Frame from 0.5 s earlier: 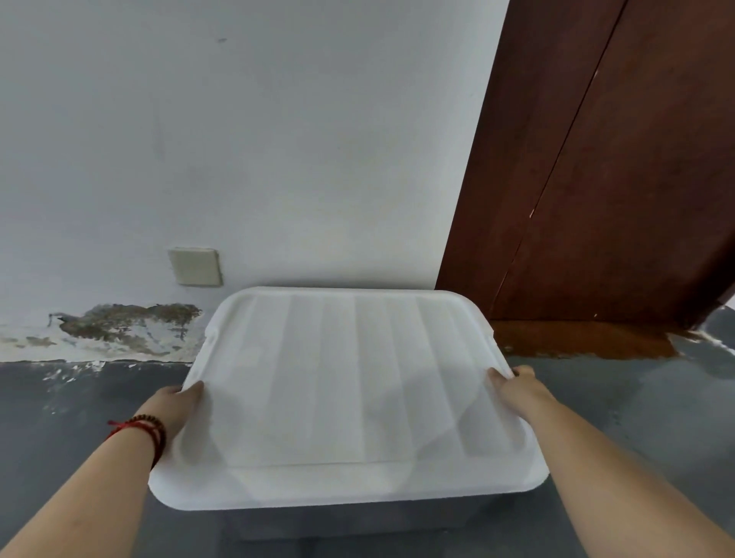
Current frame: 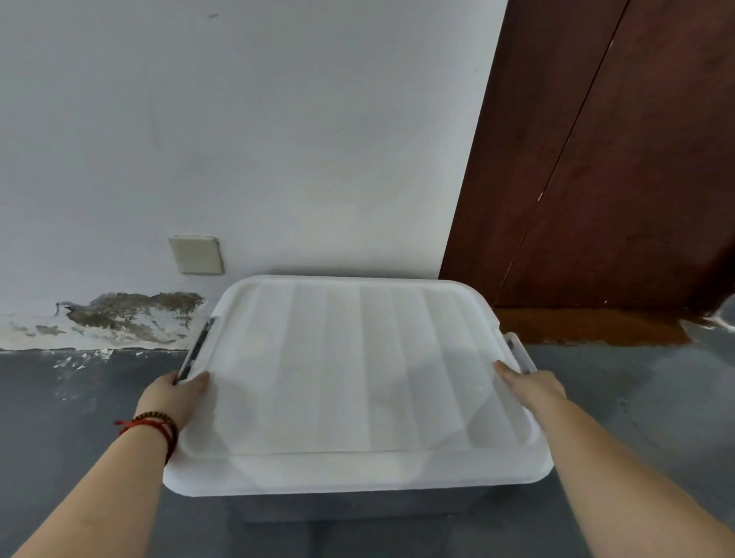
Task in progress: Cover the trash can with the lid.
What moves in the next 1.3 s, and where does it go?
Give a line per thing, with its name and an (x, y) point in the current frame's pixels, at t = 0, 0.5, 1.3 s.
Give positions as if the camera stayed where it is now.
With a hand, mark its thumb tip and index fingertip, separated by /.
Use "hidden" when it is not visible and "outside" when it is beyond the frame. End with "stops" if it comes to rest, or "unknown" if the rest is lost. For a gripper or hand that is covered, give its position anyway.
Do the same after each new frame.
white ribbed plastic lid: (356, 382) (359, 380) (374, 352)
left hand: (205, 374)/(183, 381) (199, 369)/(190, 353) (281, 354)/(255, 305)
right hand: (495, 361)/(530, 380) (511, 364)/(519, 356) (491, 352)/(505, 311)

